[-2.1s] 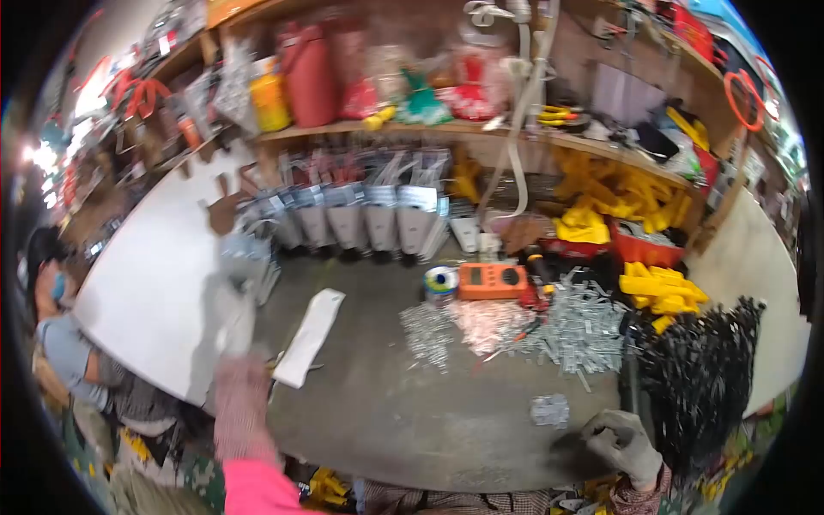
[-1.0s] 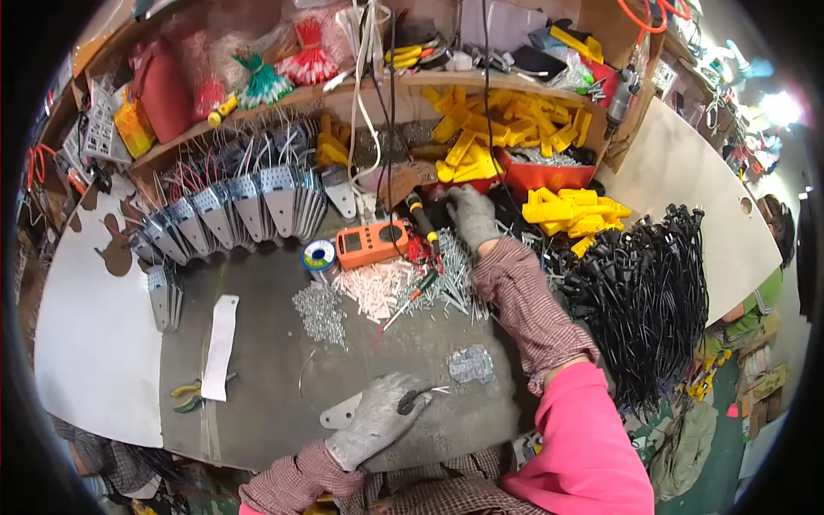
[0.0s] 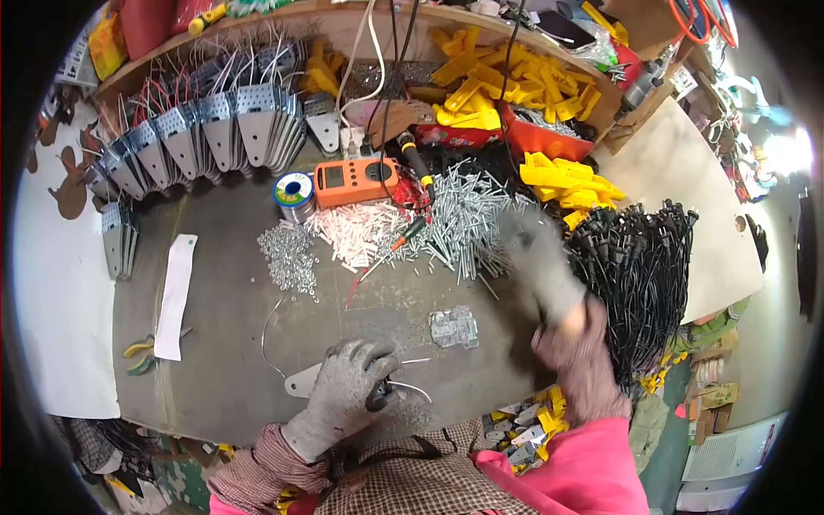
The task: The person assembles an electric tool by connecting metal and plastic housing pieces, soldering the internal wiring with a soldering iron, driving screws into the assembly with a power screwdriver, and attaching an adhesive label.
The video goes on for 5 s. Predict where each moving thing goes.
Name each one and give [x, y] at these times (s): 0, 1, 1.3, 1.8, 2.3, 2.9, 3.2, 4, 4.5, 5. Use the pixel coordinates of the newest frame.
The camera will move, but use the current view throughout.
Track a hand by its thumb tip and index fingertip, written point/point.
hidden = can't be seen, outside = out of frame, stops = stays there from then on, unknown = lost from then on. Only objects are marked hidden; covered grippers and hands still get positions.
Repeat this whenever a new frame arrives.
gray metal heating plate with wires: [312, 380] [364, 389] [364, 389] [364, 389] [364, 389] [364, 389] [364, 389] [316, 383] [306, 382] [305, 381]
yellow plastic handle housing: hidden [430, 359] [430, 359] [426, 372] [423, 376] [424, 375] [429, 369] [417, 352] [417, 351] [396, 354]
black plastic spacer ring: [380, 393] [398, 383] [398, 383] [398, 383] [398, 383] [398, 383] [398, 383] hidden hidden hidden
long silver screw: [489, 286] [495, 312] [497, 320] [449, 379] [445, 382] [440, 384] hidden hidden hidden hidden
left hand: [400, 400]/[400, 356] [439, 266]/[448, 254] [459, 251]/[459, 234] [471, 342]/[485, 323] [447, 371]/[474, 351] [408, 376]/[435, 358] [408, 376]/[435, 354] [380, 398]/[370, 349] stops
right hand: [501, 243]/[503, 229] [493, 289]/[499, 279] [514, 324]/[510, 317] [466, 388]/[457, 377] [462, 390]/[455, 379] [455, 393]/[446, 383] [435, 404]/[422, 385] [437, 379]/[435, 343] [437, 378]/[428, 336] [433, 353]/[426, 315]

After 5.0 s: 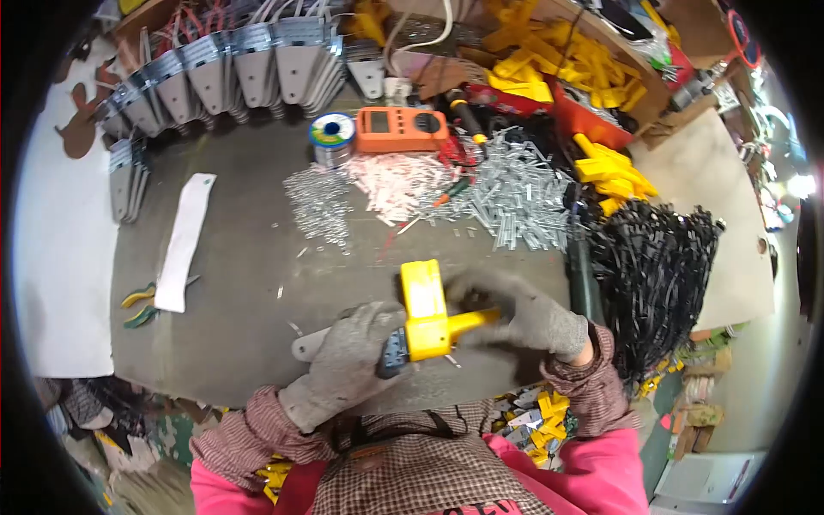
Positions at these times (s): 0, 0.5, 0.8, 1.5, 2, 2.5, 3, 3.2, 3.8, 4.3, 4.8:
gray metal heating plate with wires: [328, 345] [331, 345] [335, 344] [353, 345] [345, 344] [329, 346] [328, 348] [325, 348] [350, 338] [350, 338] [338, 333]
dark green electric screwdriver: [582, 277] [651, 254] [558, 288] [548, 288] [549, 290] [549, 295] [551, 297] [551, 297] [560, 304] [549, 312] [551, 314]
left hand: [412, 371]/[404, 317] [421, 368]/[410, 312] [418, 368]/[415, 312] [275, 234]/[271, 219] [385, 338]/[373, 321] [389, 340]/[383, 327] [386, 342]/[391, 320] [388, 342]/[391, 322] [340, 255]/[341, 244] [371, 339]/[368, 326] [384, 365]/[385, 354]
right hand: [476, 324]/[471, 281] [653, 257]/[639, 232] [613, 277]/[597, 257] [599, 275]/[589, 240] [597, 275]/[587, 249] [596, 279]/[581, 259] [595, 276]/[581, 258] [594, 274]/[581, 257] [613, 303]/[605, 269] [612, 309]/[601, 281] [602, 308]/[583, 291]

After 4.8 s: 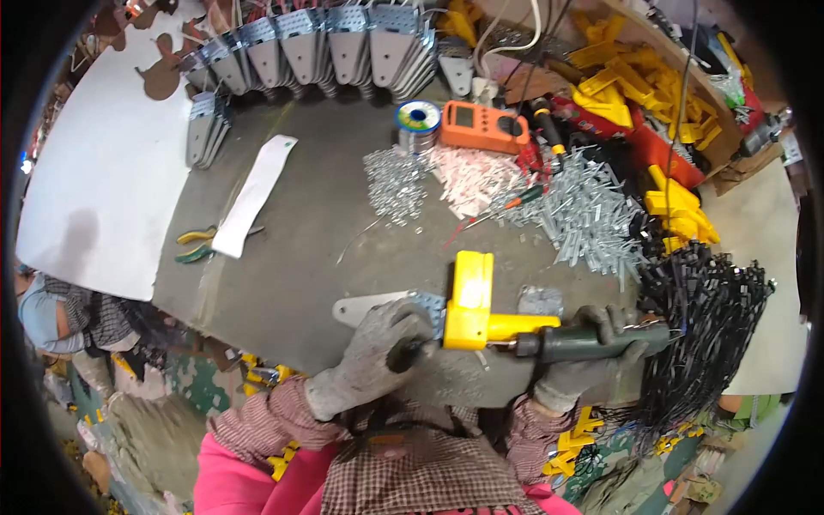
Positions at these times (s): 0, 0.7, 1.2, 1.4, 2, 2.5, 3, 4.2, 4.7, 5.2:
gray metal heating plate with wires: [386, 309] [394, 307] [404, 311] [410, 316] [410, 316] [407, 311] [388, 326] [408, 308] stops
yellow plastic handle housing: [475, 315] [473, 314] [485, 304] [489, 322] [479, 326] [472, 326] [454, 336] stops
dark green electric screwdriver: [595, 341] [583, 347] [634, 286] [635, 311] stops
black power cord: hidden hidden hidden hidden hidden [676, 341] [592, 267] [589, 222] stops
small white insulating sleeve: hidden hidden hidden hidden hidden hidden hidden hidden [476, 251] [463, 239]
left hand: [423, 349]/[428, 338] [432, 356]/[437, 335] [413, 331]/[407, 288] [443, 249]/[440, 227] [434, 242]/[437, 232] [417, 282]/[427, 277] [404, 304]/[416, 292] [465, 252]/[468, 239] [466, 254]/[472, 246] [463, 249]/[469, 236]
right hand: [645, 342]/[631, 320] [643, 339]/[626, 315] [627, 319]/[640, 292] [522, 351]/[525, 314] [701, 324]/[712, 318] [701, 276]/[683, 254] [550, 394]/[540, 378] [491, 251]/[487, 258] [496, 249]/[494, 255] [498, 252]/[494, 254]

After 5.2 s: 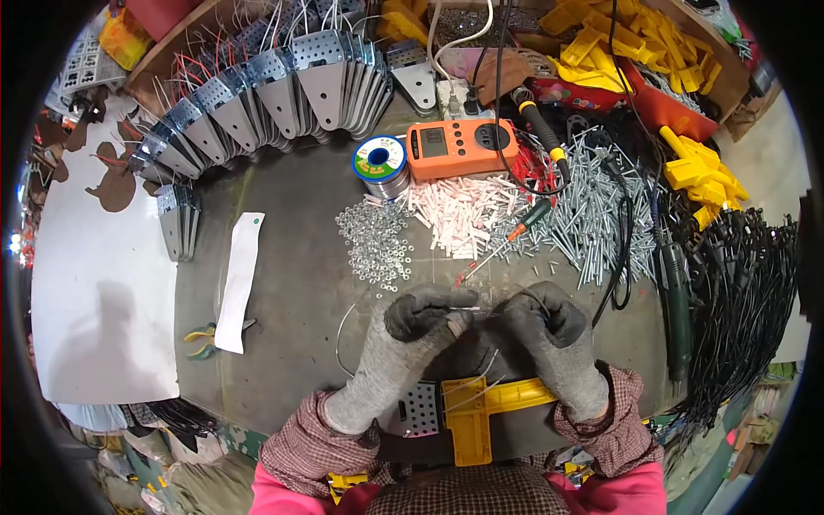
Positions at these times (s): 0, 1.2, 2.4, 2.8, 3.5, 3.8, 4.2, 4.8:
left hand: [465, 323]/[470, 302] [369, 210]/[362, 199] [467, 330]/[470, 312] [467, 338]/[470, 322] [461, 341]/[477, 327] [468, 353]/[479, 329] [447, 319]/[451, 305] [475, 342]/[483, 319]
right hand: [509, 316]/[506, 313] [502, 315]/[487, 307] [507, 329]/[496, 331] [497, 348]/[490, 339] [494, 350]/[489, 343] [514, 339]/[496, 291] [498, 330]/[489, 325] [512, 316]/[503, 324]

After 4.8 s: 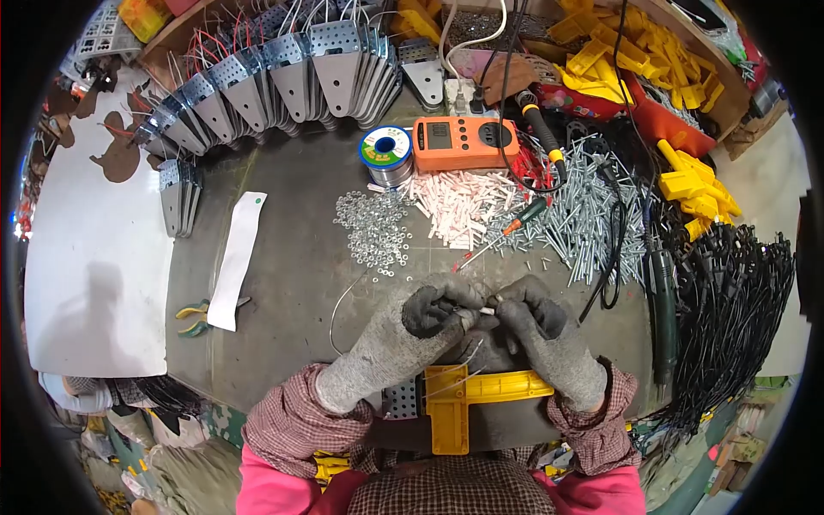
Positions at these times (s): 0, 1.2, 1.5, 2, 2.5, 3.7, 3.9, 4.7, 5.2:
black power cord: [612, 257] [622, 267] [623, 270] [623, 271] [613, 273] [590, 288] [581, 288] [585, 288] [577, 291]
small red indicator light with wires: [462, 261] [462, 261] [475, 273] [503, 296] [454, 359] [467, 346] [464, 347] [462, 354] [461, 358]
left hand: [470, 326]/[478, 305] [436, 274]/[430, 258] [464, 329]/[473, 314] [502, 316]/[498, 304] [455, 384]/[448, 370] [454, 364]/[451, 338] [452, 363]/[448, 352] [451, 385]/[462, 369] [454, 372]/[452, 351]
right hand: [506, 303]/[497, 312] [521, 300]/[508, 301] [484, 332]/[481, 312] [518, 309]/[515, 286] [489, 356]/[482, 336] [481, 327]/[467, 322] [468, 340]/[462, 332] [474, 358]/[469, 348] [475, 360]/[474, 357]

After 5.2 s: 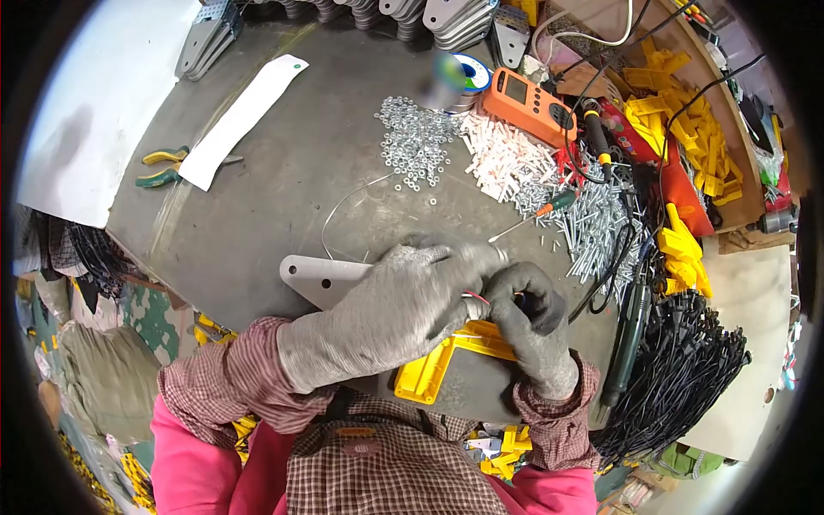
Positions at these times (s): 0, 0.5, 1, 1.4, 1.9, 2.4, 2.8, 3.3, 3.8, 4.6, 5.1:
black power cord: [615, 267] [615, 270] [617, 272] [619, 272] [628, 269] [629, 270] [634, 273] [622, 257] [613, 264] stops
small red indicator light with wires: [476, 297] [469, 297] [459, 286] [459, 286] [469, 284] [462, 278] [487, 305] [487, 287] [476, 281] [471, 279] [467, 275]
left hand: [471, 308]/[480, 284] [472, 311]/[508, 261] [477, 300]/[494, 268] [480, 306]/[497, 269] [468, 297]/[503, 251] [424, 328]/[451, 319] [451, 359]/[473, 339] [458, 331]/[470, 297] [449, 329]/[468, 305] [453, 328]/[455, 311] [437, 338]/[474, 300]
right hand: [492, 304]/[491, 300] [493, 310]/[503, 290] [499, 314]/[501, 297] [501, 322]/[501, 293] [502, 300]/[501, 288] [500, 296]/[492, 291] [536, 312]/[525, 293] [517, 320]/[514, 303] [485, 329]/[481, 313] [490, 317]/[484, 308] [496, 302]/[486, 300]

